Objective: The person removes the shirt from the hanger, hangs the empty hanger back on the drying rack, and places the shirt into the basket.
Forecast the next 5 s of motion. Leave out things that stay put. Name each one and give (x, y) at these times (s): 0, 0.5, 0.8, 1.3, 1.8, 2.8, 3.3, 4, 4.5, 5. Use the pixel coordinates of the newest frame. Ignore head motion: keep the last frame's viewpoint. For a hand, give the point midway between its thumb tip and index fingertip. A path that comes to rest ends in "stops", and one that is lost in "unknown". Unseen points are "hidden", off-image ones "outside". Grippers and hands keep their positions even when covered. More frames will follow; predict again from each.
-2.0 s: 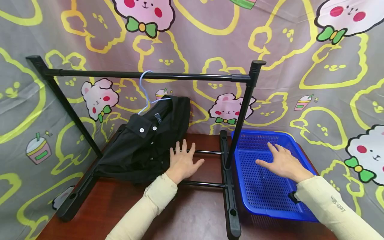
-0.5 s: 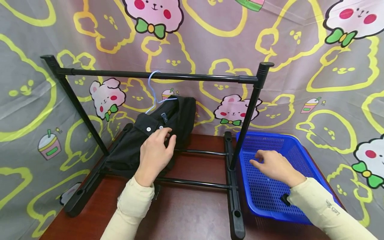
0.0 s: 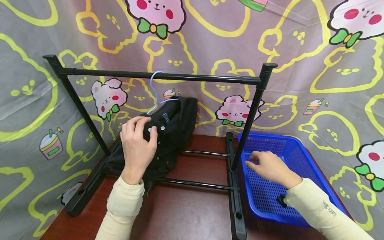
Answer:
light blue wire hanger: (157, 105) (156, 105) (155, 105) (156, 106) (160, 106) (165, 106) (166, 106) stops
left hand: (152, 123) (138, 124) (136, 126) (134, 125) (136, 125) (141, 124) (143, 123) stops
right hand: (248, 164) (241, 164) (237, 162) (229, 158) (222, 150) (204, 125) (202, 108) (199, 102) (197, 104) (195, 107)

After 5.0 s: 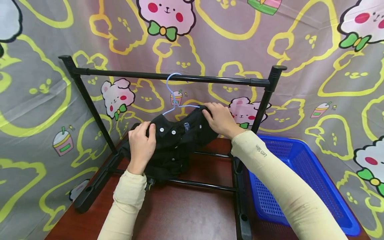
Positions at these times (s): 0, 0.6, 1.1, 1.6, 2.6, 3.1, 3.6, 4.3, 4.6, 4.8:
black button-up shirt: (173, 144) (173, 145) (173, 145) (173, 143) (176, 142) (177, 144) (180, 149) (183, 153) stops
light blue wire hanger: (176, 108) (176, 108) (175, 108) (176, 105) (179, 102) (180, 106) (184, 116) (186, 125) (190, 127) (191, 127)
left hand: (153, 124) (151, 125) (150, 124) (150, 121) (150, 118) (152, 121) (158, 129) (169, 133) (172, 136) (173, 136)
right hand: (203, 108) (204, 113) (205, 113) (205, 108) (207, 105) (209, 108) (214, 118) (217, 129) stops

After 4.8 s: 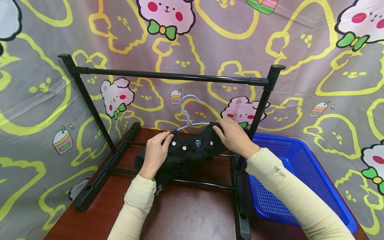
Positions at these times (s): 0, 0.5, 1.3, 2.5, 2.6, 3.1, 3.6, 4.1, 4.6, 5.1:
black button-up shirt: (185, 153) (186, 154) (190, 155) (193, 155) stops
light blue wire hanger: (190, 125) (193, 127) (199, 127) (199, 127) (199, 127) (199, 126) (198, 129) (200, 129) (203, 126) (206, 124)
left hand: (172, 134) (176, 134) (181, 135) (181, 134) (181, 134) (183, 134) (187, 134) (184, 136) (184, 135) (177, 136)
right hand: (214, 128) (211, 127) (209, 127) (204, 125) (204, 124) (200, 123) (195, 128) (198, 127) (202, 125) (205, 123)

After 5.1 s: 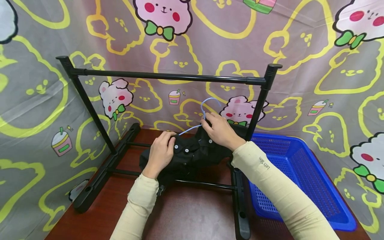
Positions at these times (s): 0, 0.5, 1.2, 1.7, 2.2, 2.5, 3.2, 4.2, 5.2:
light blue wire hanger: (204, 124) (206, 124) (205, 124) (208, 124) (208, 123) (209, 122) (211, 120) stops
left hand: (175, 136) (175, 137) (173, 140) (168, 142) (163, 138) (161, 138) (159, 143) stops
right hand: (203, 123) (204, 123) (203, 123) (205, 121) (205, 118) (206, 117) (209, 115) stops

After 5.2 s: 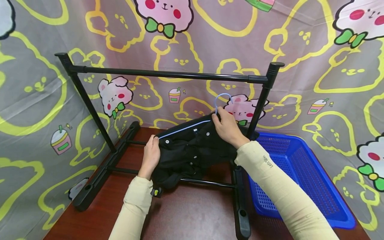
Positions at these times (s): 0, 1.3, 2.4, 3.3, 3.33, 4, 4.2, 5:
left hand: (157, 139) (157, 138) (164, 141) (175, 145) (175, 145) (177, 146) (174, 143) (158, 131)

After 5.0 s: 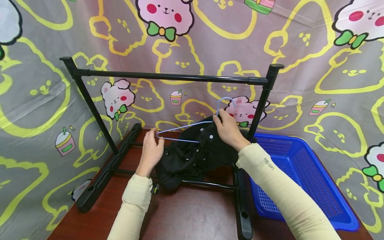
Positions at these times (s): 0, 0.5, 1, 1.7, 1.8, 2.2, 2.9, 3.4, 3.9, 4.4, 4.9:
light blue wire hanger: (216, 121) (213, 125) (207, 129) (206, 129) (205, 129) (203, 128) (198, 128) (192, 128) (189, 128) (187, 128) (184, 128)
left hand: (159, 133) (178, 135) (191, 137) (191, 136) (190, 136) (188, 135) (183, 134) (178, 134) (174, 134) (173, 134) (171, 134)
right hand: (214, 116) (210, 120) (205, 124) (205, 126) (204, 126) (205, 125) (207, 127) (209, 128) (213, 129) (215, 130) (216, 130)

